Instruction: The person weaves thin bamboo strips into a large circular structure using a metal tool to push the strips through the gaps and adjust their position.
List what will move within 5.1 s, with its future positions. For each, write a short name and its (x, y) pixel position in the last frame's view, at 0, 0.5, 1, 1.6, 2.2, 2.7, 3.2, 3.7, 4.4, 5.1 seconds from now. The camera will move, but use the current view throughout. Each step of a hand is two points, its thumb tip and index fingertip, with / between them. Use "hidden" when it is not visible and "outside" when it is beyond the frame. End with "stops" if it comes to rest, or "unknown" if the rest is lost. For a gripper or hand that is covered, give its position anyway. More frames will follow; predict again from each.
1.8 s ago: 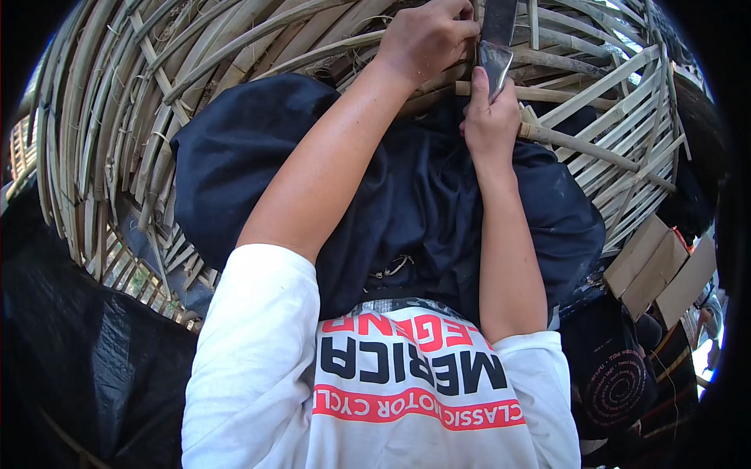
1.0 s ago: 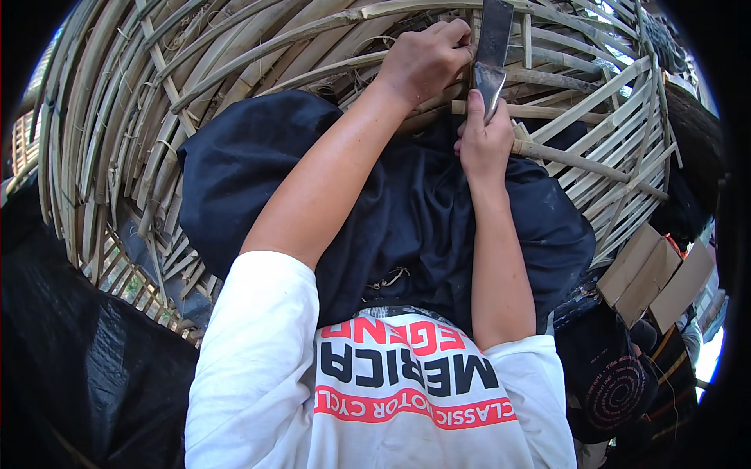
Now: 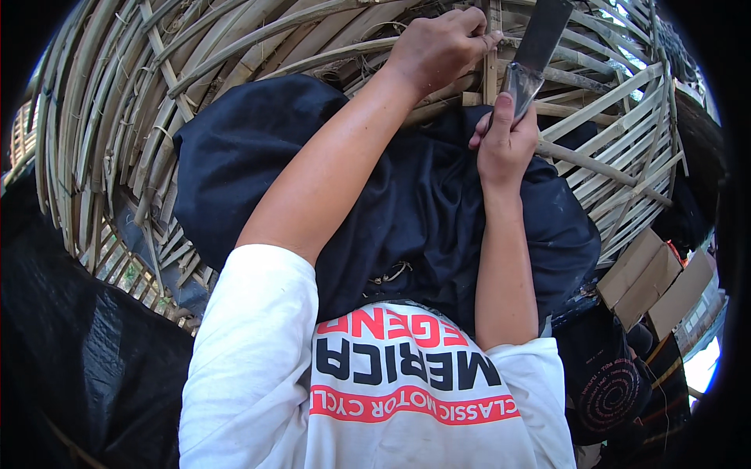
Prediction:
metal machete knife: (523, 77) (524, 69) (508, 61) (561, 82) (524, 68) (518, 60) (544, 62) (554, 59) (560, 60) (518, 61)
left hand: (489, 40)/(488, 34) (484, 40)/(483, 34) (485, 38)/(484, 33) (483, 42)/(499, 34) (472, 43)/(452, 17) (462, 50)/(447, 17) (495, 58)/(453, 22) (493, 56)/(454, 28) (486, 55)/(451, 25) (485, 55)/(452, 29)
right hand: (498, 82)/(491, 97) (501, 85)/(492, 101) (491, 69)/(493, 91) (543, 96)/(528, 105) (510, 86)/(506, 104) (503, 96)/(512, 100) (527, 91)/(530, 101) (534, 84)/(534, 96) (543, 82)/(540, 93) (511, 97)/(527, 83)

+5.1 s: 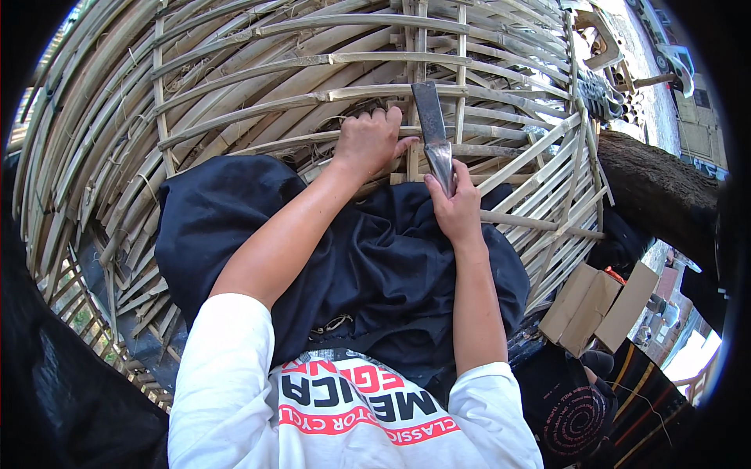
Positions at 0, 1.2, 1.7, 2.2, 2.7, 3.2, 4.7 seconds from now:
metal machete knife: (437, 145) (439, 149) (445, 151) (447, 154) (460, 166) stops
right hand: (429, 176)/(444, 162) (429, 182)/(447, 166) (435, 178)/(452, 167) (437, 184)/(456, 172) (465, 195)/(478, 175) stops

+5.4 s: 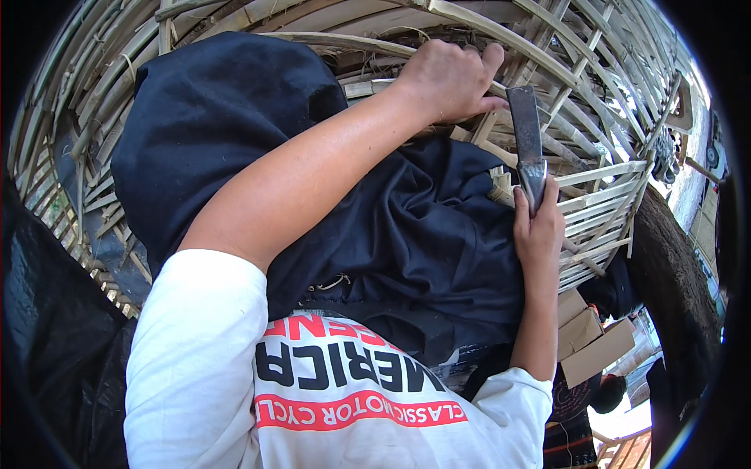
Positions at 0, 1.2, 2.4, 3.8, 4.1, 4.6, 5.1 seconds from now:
metal machete knife: (530, 161) (566, 107) (532, 67) (543, 159) (527, 154) (525, 156) (556, 170)
left hand: (504, 109)/(481, 62) (502, 112)/(486, 58) (485, 97)/(474, 60) (456, 83)/(466, 65) (457, 85)/(465, 69) (465, 84)/(469, 66) (453, 91)/(466, 61)
right hand: (520, 195)/(544, 175) (529, 119)/(543, 119) (511, 104)/(531, 84) (529, 200)/(558, 176) (523, 201)/(544, 173) (519, 191)/(538, 160) (524, 199)/(554, 176)

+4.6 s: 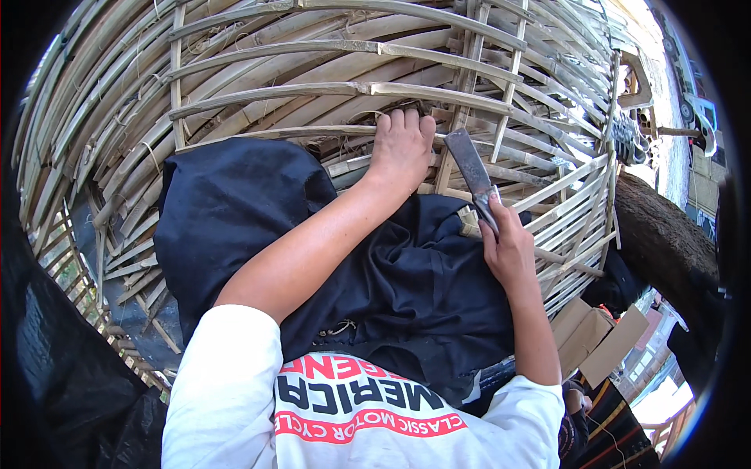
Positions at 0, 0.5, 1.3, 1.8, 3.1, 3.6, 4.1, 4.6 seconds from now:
metal machete knife: (481, 189) (505, 192) (495, 183) (478, 178) (472, 178) (498, 124) (474, 119) (466, 125)
left hand: (419, 144)/(420, 128) (412, 152)/(416, 124) (413, 144)/(415, 117) (417, 150)/(420, 121) (412, 153)/(417, 123) (427, 158)/(419, 126) (435, 153)/(416, 125) (440, 151)/(423, 128)
right hand: (485, 220)/(491, 188) (487, 225)/(502, 197) (490, 222)/(502, 193) (484, 213)/(486, 184) (478, 213)/(486, 183) (482, 140)/(499, 123) (462, 150)/(477, 119) (456, 152)/(479, 123)

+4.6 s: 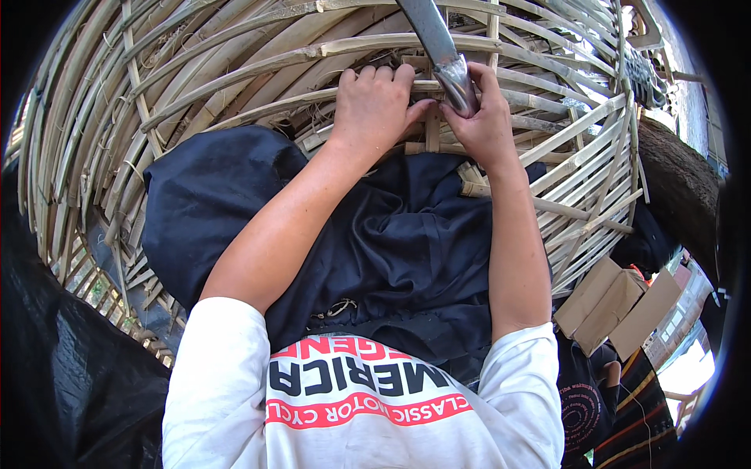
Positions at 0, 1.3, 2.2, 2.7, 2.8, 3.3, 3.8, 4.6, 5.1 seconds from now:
metal machete knife: (449, 68) (456, 47) (464, 46) (465, 50) (488, 70) (481, 120) (479, 115) (475, 111) (500, 108)
left hand: (426, 102)/(400, 80) (422, 79)/(415, 52) (418, 77)/(394, 53) (380, 86)/(381, 57) (381, 85)/(383, 57) (391, 85)/(393, 66) (386, 76)/(387, 48) (392, 87)/(391, 56) (395, 89)/(393, 59)
right hand: (444, 100)/(464, 64) (445, 78)/(472, 51) (445, 75)/(471, 48) (457, 87)/(483, 54) (478, 109)/(500, 76) (490, 164)/(493, 132) (482, 158)/(490, 123) (483, 154)/(484, 118) (475, 150)/(482, 114)

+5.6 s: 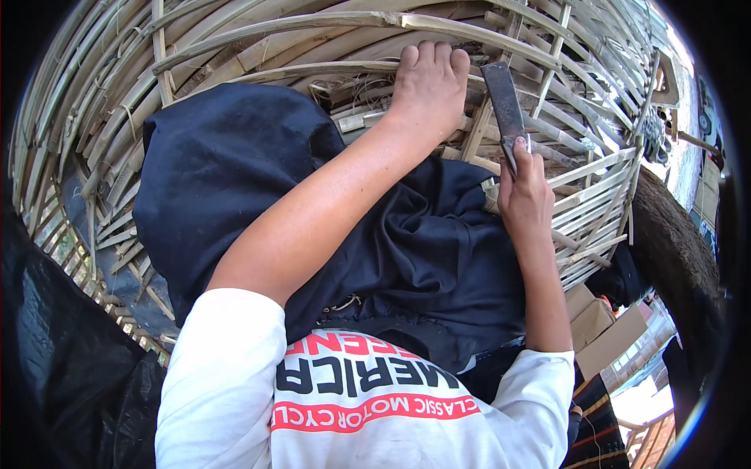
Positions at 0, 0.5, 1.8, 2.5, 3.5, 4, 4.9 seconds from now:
metal machete knife: (512, 131) (550, 185) (548, 154) (581, 201) (569, 153) (540, 140) (515, 129)
left hand: (446, 89)/(450, 59) (445, 88)/(450, 64) (428, 89)/(443, 71) (438, 93)/(446, 72) (463, 88)/(446, 67) (433, 78)/(431, 59) (436, 87)/(447, 61)
right hand: (507, 169)/(519, 140) (519, 223)/(530, 216) (516, 187)/(540, 175) (524, 204)/(548, 196) (527, 191)/(543, 181) (517, 183)/(533, 177) (506, 171)/(526, 167)

